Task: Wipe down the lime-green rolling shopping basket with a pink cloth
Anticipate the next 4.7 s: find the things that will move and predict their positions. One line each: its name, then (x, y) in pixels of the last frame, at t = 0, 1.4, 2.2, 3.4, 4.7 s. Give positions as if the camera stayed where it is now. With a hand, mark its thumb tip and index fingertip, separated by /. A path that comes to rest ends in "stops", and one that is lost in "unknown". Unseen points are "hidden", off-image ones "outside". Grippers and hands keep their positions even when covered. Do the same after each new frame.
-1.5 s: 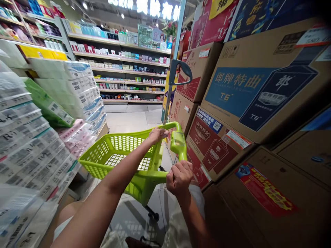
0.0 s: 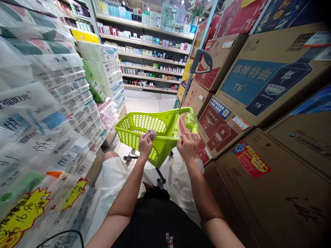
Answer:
pink cloth: (152, 135) (131, 133) (110, 138) (147, 143) (163, 150)
left hand: (151, 139)/(152, 135) (131, 137)/(133, 134) (114, 140)/(115, 138) (144, 143)/(144, 140) (165, 152)/(166, 151)
right hand: (181, 138)/(180, 138) (182, 141)/(182, 139) (185, 143)/(184, 141) (180, 143)/(181, 141) (190, 148)/(185, 143)

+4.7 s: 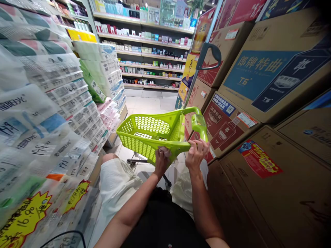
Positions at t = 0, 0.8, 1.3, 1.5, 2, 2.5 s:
pink cloth: (164, 151) (144, 145) (149, 153) (149, 147) (153, 149) (156, 154)
left hand: (166, 153)/(167, 151) (146, 147)/(146, 146) (149, 154)/(149, 152) (149, 150)/(149, 150) (154, 151)/(153, 151) (156, 155)/(156, 155)

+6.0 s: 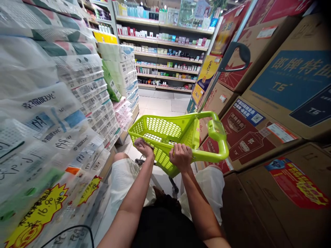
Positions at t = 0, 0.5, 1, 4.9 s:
lime-green shopping cart: (168, 140) (171, 139) (172, 138) (181, 137)
pink cloth: (139, 143) (140, 151) hidden (143, 151)
left hand: (139, 139)/(138, 140) (138, 146)/(139, 147) unknown
right hand: (173, 149)/(174, 150) (183, 147)/(184, 147) (187, 145)/(188, 146) (170, 144)/(172, 145)

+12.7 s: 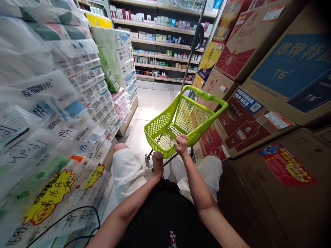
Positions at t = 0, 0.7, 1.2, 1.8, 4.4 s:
pink cloth: (158, 156) (159, 154) (154, 143) stops
left hand: (161, 156)/(160, 154) (158, 155)/(160, 151) (152, 147)/(154, 146) (153, 146)/(156, 143) (157, 144)/(157, 145)
right hand: (175, 141)/(177, 145) (174, 142)/(176, 146) (175, 142)/(177, 146) (177, 142)/(180, 147) (171, 154)/(174, 155)

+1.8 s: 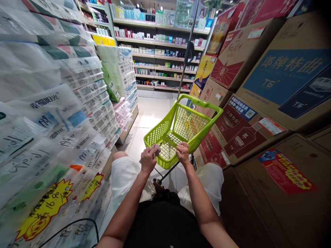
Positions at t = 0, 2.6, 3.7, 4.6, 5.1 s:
pink cloth: (156, 149) (156, 150) (153, 146) (155, 135) hidden
left hand: (153, 154)/(156, 151) (157, 152)/(157, 153) (156, 148)/(155, 147) (157, 134)/(156, 134) unknown
right hand: (177, 149)/(180, 154) (171, 162)/(174, 163) (169, 166)/(172, 167) (168, 173)/(173, 174) (171, 172)/(175, 173)

